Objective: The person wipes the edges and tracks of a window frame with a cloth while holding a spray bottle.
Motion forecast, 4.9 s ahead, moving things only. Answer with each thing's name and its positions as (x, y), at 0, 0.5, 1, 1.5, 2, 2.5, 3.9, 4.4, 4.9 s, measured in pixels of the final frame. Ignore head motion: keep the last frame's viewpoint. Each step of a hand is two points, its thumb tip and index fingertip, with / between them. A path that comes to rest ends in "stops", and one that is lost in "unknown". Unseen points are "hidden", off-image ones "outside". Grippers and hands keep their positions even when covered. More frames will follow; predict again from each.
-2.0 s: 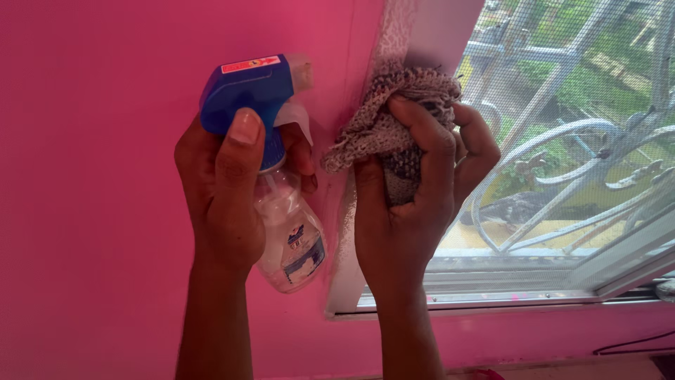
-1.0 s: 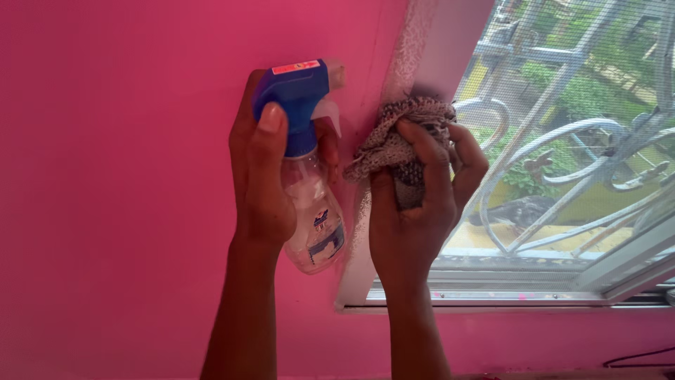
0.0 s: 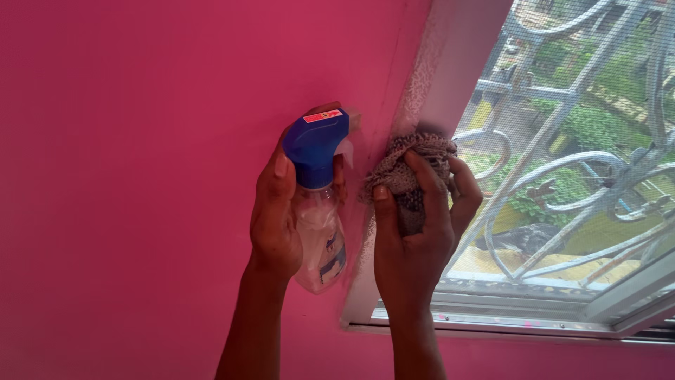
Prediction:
clear spray bottle with blue head: (315, 194) (321, 195) (329, 195) (325, 191) (328, 191) (326, 195) (326, 189) (322, 190) (311, 187)
grey knitted cloth: (411, 177) (410, 178) (416, 185) (457, 176) (441, 142) (429, 166) (412, 190) (418, 174) (399, 178)
left hand: (277, 159)/(330, 116) (289, 158)/(340, 134) (301, 154)/(346, 139) (299, 150)/(341, 137) (297, 146)/(345, 140) (296, 154)/(342, 148) (296, 147)/(344, 136) (296, 151)/(336, 146) (276, 155)/(323, 158)
right hand: (380, 191)/(409, 160) (380, 191)/(410, 162) (384, 198)/(414, 174) (429, 177)/(469, 161) (404, 160)/(444, 124) (395, 175)/(433, 151) (382, 201)/(412, 179) (392, 184)/(423, 167) (370, 187)/(397, 174)

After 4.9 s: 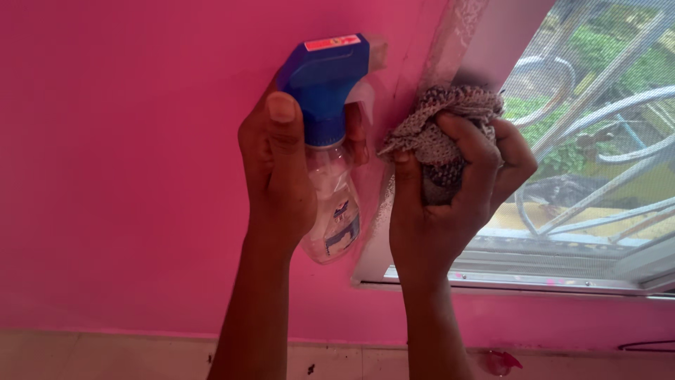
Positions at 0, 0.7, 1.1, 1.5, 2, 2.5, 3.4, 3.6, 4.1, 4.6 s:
grey knitted cloth: (443, 137) (439, 145) (435, 146) (435, 146) (438, 146) (439, 146) (437, 151) (433, 152) (442, 152) (443, 150)
left hand: (274, 104)/(342, 108) (267, 101)/(337, 108) (266, 102)/(336, 99) (272, 101)/(338, 106) (273, 102)/(329, 111) (271, 99)/(337, 104) (260, 102)/(336, 102) (257, 104)/(333, 99) (257, 106)/(331, 107) (264, 107)/(338, 100)
right hand: (403, 149)/(443, 132) (397, 153)/(438, 139) (395, 155)/(437, 142) (395, 155)/(436, 142) (402, 161)/(437, 143) (403, 161)/(436, 145) (404, 168)/(437, 152) (404, 170)/(436, 152) (409, 158)/(472, 147) (419, 158)/(469, 147)

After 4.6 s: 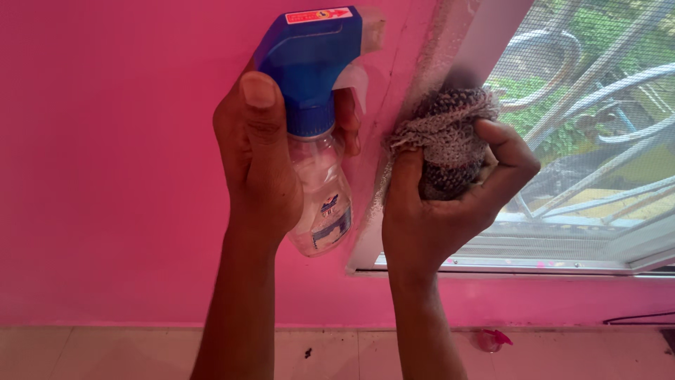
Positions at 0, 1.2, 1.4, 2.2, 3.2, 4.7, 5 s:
clear spray bottle with blue head: (312, 136) (324, 158) (335, 158) (333, 180) (340, 166) stops
grey knitted cloth: (446, 139) (442, 135) (438, 136) (425, 154) (438, 143) (425, 155) (420, 161)
left hand: (250, 92)/(333, 84) (267, 87)/(353, 93) (285, 96)/(362, 76) (324, 132)/(352, 130) (313, 129)/(358, 92) (326, 121)/(359, 94) (325, 120)/(356, 98)
right hand: (420, 148)/(474, 136) (404, 154)/(458, 129) (401, 156)/(452, 132) (396, 168)/(441, 143) (414, 159)/(450, 134) (402, 173)/(435, 149) (396, 178)/(430, 155)

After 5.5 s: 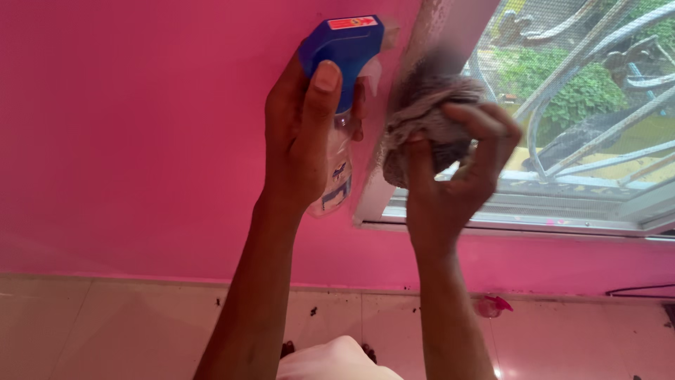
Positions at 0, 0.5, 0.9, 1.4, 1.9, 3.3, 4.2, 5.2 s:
clear spray bottle with blue head: (341, 119) (335, 131) (335, 125) (337, 130) (335, 128) (331, 130) (327, 128) (328, 119)
grey knitted cloth: (435, 125) (431, 111) (430, 121) (425, 136) (417, 146) (416, 129) (440, 130) (449, 58)
left hand: (323, 71)/(358, 64) (336, 89)/(355, 77) (330, 78)/(354, 105) (375, 107)/(366, 97) (393, 110)/(369, 80) (377, 98)/(360, 105) (374, 94)/(361, 101) (375, 99)/(363, 97)
right hand: (417, 135)/(447, 117) (408, 123)/(439, 104) (410, 140)/(437, 118) (404, 158)/(432, 126) (404, 164)/(426, 135) (394, 147)/(424, 111) (426, 144)/(472, 110) (421, 79)/(460, 47)

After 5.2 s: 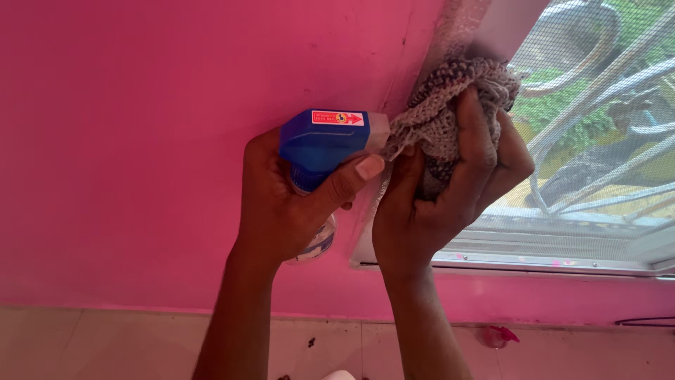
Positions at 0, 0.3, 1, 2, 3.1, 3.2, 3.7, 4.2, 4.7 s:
clear spray bottle with blue head: (319, 179) (318, 182) (315, 184) (321, 190) (323, 182) (328, 179) (333, 172) (338, 179) (341, 179)
grey knitted cloth: (451, 118) (440, 136) (415, 187) (464, 113) (424, 169) (427, 171) (500, 118) (480, 111) (471, 132)
left hand: (369, 162)/(357, 154) (369, 165)/(356, 158) (367, 152)/(359, 151) (375, 157)/(360, 159) (381, 146)/(366, 156) (385, 145)/(370, 153) (382, 145)/(378, 129) (400, 159)/(387, 151) (406, 158)/(392, 157)
right hand: (421, 137)/(464, 108) (410, 157)/(449, 130) (394, 202)/(426, 176) (430, 133)/(477, 103) (396, 187)/(431, 165) (401, 189)/(434, 164) (461, 133)/(525, 112) (430, 114)/(485, 97) (417, 127)/(467, 121)

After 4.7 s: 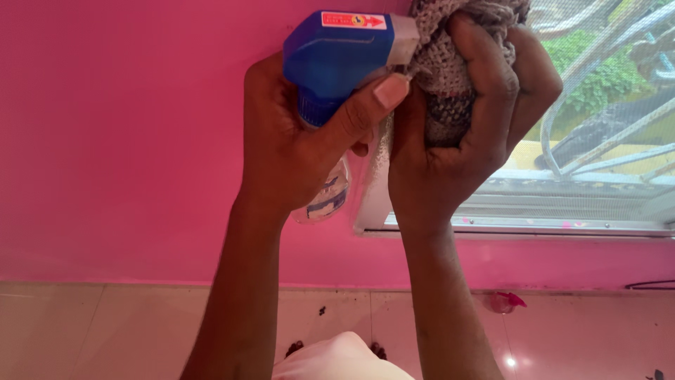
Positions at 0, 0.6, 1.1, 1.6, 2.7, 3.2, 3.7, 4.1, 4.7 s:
clear spray bottle with blue head: (330, 114) (336, 114) (329, 118) (331, 122) (322, 114) (327, 131) (322, 124) (323, 134) (320, 123)
grey knitted cloth: (459, 61) (461, 72) (488, 78) (480, 70) (418, 111) (411, 124) (426, 98) (418, 111) (412, 113)
left hand: (392, 85)/(380, 91) (395, 84)/(381, 97) (389, 92)/(377, 99) (391, 101)/(380, 102) (379, 79)/(369, 97) (379, 97)/(372, 100) (371, 98)/(362, 100) (374, 108)/(361, 119) (370, 88)/(359, 110)
right hand: (405, 64)/(453, 47) (423, 91)/(458, 69) (468, 85)/(521, 64) (456, 74)/(497, 50) (393, 136)/(422, 110) (392, 147)/(417, 119) (401, 117)/(431, 87) (390, 129)/(423, 106) (392, 143)/(422, 107)

